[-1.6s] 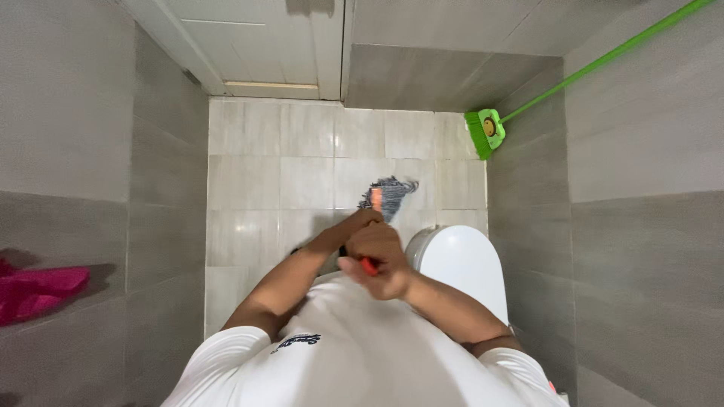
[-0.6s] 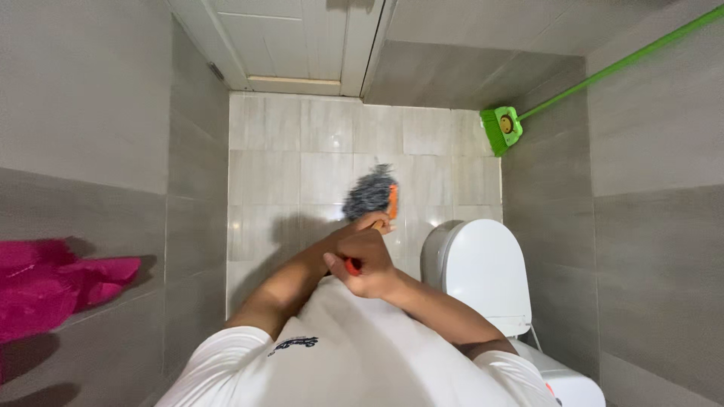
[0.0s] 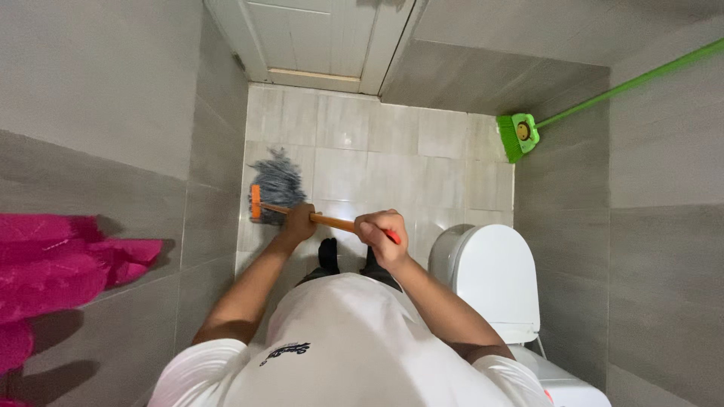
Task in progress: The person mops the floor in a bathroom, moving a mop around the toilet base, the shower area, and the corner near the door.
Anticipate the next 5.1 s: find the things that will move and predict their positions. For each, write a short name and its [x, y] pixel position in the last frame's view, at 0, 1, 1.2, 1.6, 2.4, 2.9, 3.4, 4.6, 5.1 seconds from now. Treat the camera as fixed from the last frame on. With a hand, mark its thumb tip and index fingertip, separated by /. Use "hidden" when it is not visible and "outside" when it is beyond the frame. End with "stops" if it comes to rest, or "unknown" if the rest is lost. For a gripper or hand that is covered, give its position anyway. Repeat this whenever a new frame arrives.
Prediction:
orange-handled mop with grey strings: [271, 206] [320, 209] [268, 216] [356, 225] [305, 257] [412, 264] [384, 268] [362, 272] [267, 270]
left hand: [321, 214]/[314, 218] [346, 230]/[343, 233] [318, 223]/[311, 226] [389, 247]/[376, 250] [347, 250]/[335, 248] [416, 260]/[415, 264] [386, 276]/[388, 277] [373, 276]/[370, 282] [322, 268]/[316, 268]
right hand: [365, 226]/[375, 241] [373, 270]/[389, 281] [362, 244]/[376, 258] [390, 300]/[410, 318] [426, 282]/[432, 297] [455, 363]/[477, 378] [440, 375]/[444, 364] [359, 395]/[381, 392] [348, 339]/[369, 347]

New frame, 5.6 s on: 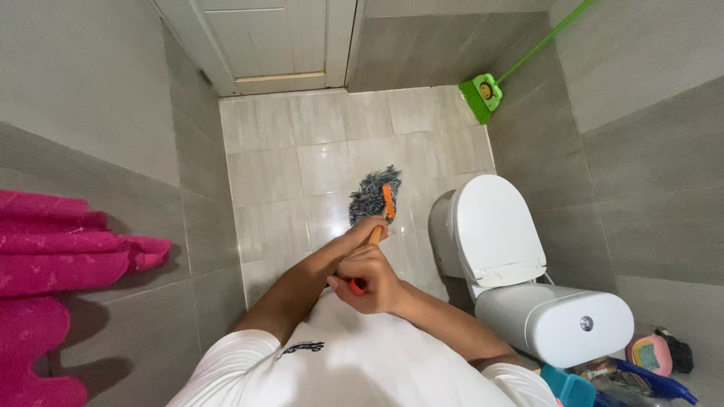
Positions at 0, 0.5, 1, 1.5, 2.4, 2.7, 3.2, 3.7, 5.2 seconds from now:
orange-handled mop with grey strings: [385, 206] [277, 217] [334, 179] [395, 145] [398, 131] [427, 118] [317, 154] [417, 101] [281, 88]
left hand: [388, 231]/[383, 233] [320, 228]/[313, 229] [376, 198]/[366, 205] [397, 173]/[397, 175] [415, 167]/[407, 173] [430, 163]/[424, 165] [348, 170]/[343, 167] [421, 140]/[422, 139] [395, 87]/[373, 98]
right hand: [332, 278]/[364, 286] [357, 235]/[379, 242] [417, 187]/[435, 200] [439, 169]/[435, 178] [451, 144]/[474, 148] [471, 131]/[497, 135] [425, 122]/[439, 138] [441, 110]/[456, 121] [315, 146]/[310, 146]

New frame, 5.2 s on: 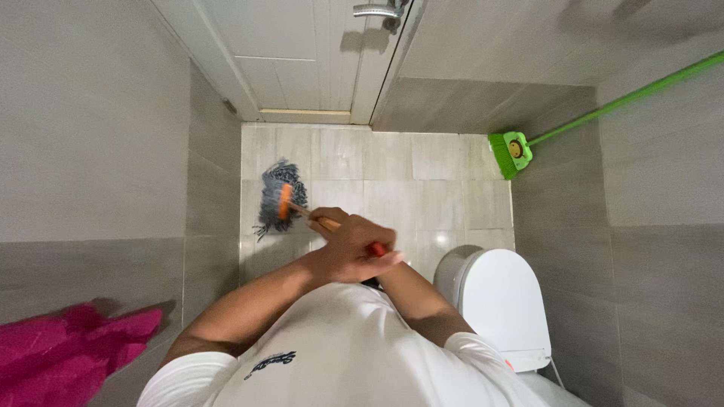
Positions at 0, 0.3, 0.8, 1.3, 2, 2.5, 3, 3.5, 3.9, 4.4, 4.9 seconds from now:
orange-handled mop with grey strings: [287, 202] [384, 205] [375, 204] [278, 188] [447, 178] [372, 159] [434, 150] [461, 167] [317, 183] [279, 263] outside
left hand: [401, 260]/[377, 260] [325, 223]/[314, 237] [314, 217]/[307, 237] [397, 248]/[372, 253] [394, 190]/[383, 208] [503, 216]/[481, 224] [474, 190]/[454, 194] [409, 176]/[401, 196] [435, 211]/[414, 223] [329, 301]/[331, 323] [332, 353]/[329, 380]
right hand: [318, 243]/[314, 238] [352, 223]/[351, 218] [341, 223]/[338, 216] [301, 224]/[301, 217] [400, 201]/[399, 197] [372, 197]/[371, 195] [405, 188]/[407, 186] [405, 193]/[407, 192] [334, 200]/[332, 197] [308, 284]/[304, 281] [320, 365]/[316, 371]

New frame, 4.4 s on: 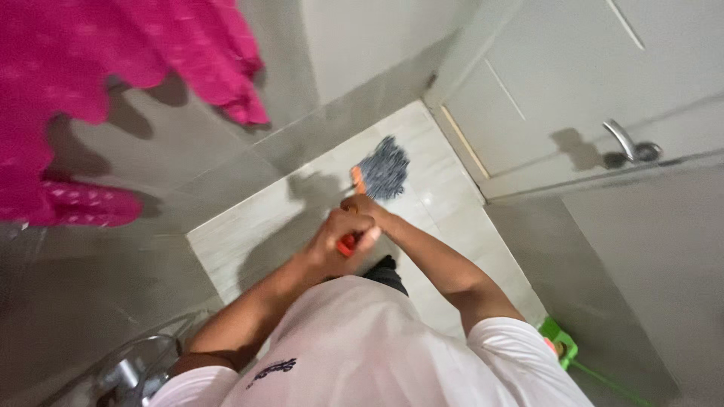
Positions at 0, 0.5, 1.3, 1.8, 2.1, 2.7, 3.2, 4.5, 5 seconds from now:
orange-handled mop with grey strings: [362, 181] [215, 265] [368, 191] [323, 231] [395, 188] [338, 243] [296, 269] [245, 298] [401, 178]
left hand: [377, 232]/[358, 245] [353, 254]/[327, 265] [380, 246]/[383, 248] [439, 258]/[420, 276] [394, 249]/[372, 263] [398, 273]/[384, 292] [369, 339]/[354, 350] [364, 342]/[336, 350] [337, 244]/[346, 252]
right hand: [345, 219]/[344, 215] [290, 267]/[282, 266] [353, 235]/[354, 226] [347, 253]/[351, 251] [380, 221]/[376, 215] [339, 265]/[339, 262] [324, 279]/[318, 282] [285, 296]/[293, 290] [374, 205]/[375, 202]

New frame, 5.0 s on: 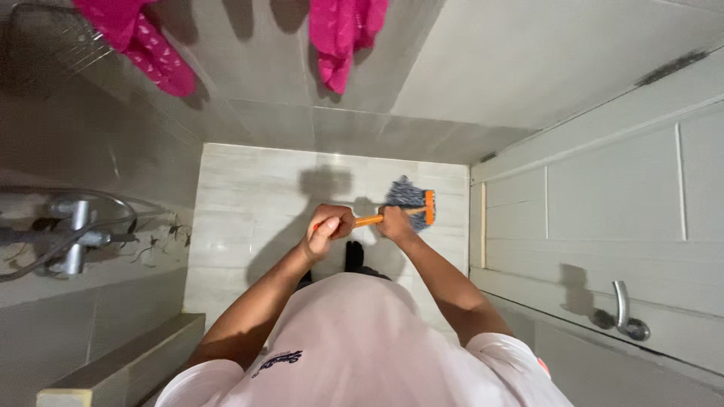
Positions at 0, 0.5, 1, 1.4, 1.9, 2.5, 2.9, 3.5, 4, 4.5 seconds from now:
orange-handled mop with grey strings: [419, 209] [333, 192] [344, 174] [460, 175] [336, 159] [290, 145] [377, 180] [211, 165] [203, 178] [203, 303]
left hand: [335, 219]/[336, 234] [430, 224]/[416, 232] [438, 234]/[409, 233] [401, 194]/[386, 201] [399, 194]/[384, 204] [289, 181]/[274, 188] [250, 145]/[244, 159] [263, 181]/[247, 184] [173, 190]/[182, 195] [215, 174]/[215, 195]
right hand: [378, 220]/[380, 218] [332, 217]/[332, 215] [342, 209]/[343, 206] [408, 195]/[412, 192] [328, 185]/[330, 192] [296, 187]/[298, 187] [323, 183]/[327, 183] [245, 187]/[242, 189] [208, 231]/[207, 235] [231, 257]/[229, 261]

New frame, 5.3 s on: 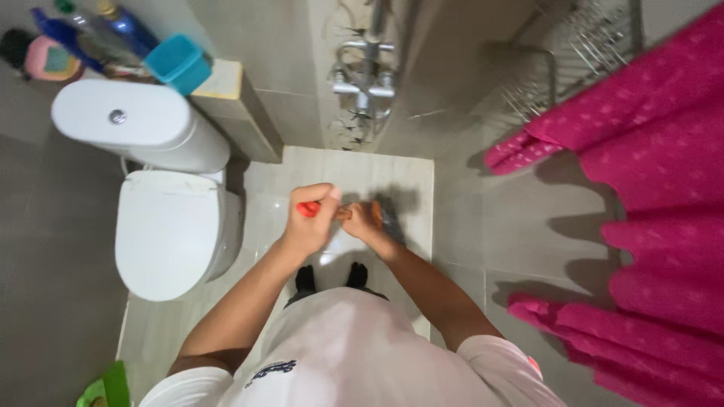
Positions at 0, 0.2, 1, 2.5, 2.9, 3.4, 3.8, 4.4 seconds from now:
orange-handled mop with grey strings: [378, 213] [355, 217] [355, 230] [393, 262] [395, 267] [283, 271] [357, 264] [385, 275]
left hand: [337, 193]/[326, 217] [347, 206]/[333, 219] [254, 235]/[258, 256] [328, 293]/[312, 303] [311, 300]/[299, 322] [401, 360]/[373, 366] [388, 372]/[355, 381] [367, 368]/[342, 377]
right hand: [344, 216]/[346, 215] [308, 219]/[310, 218] [330, 236]/[336, 235] [354, 266]/[359, 269] [342, 270]/[342, 267] [298, 288]/[302, 283] [337, 285]/[347, 286] [346, 288]/[357, 290]

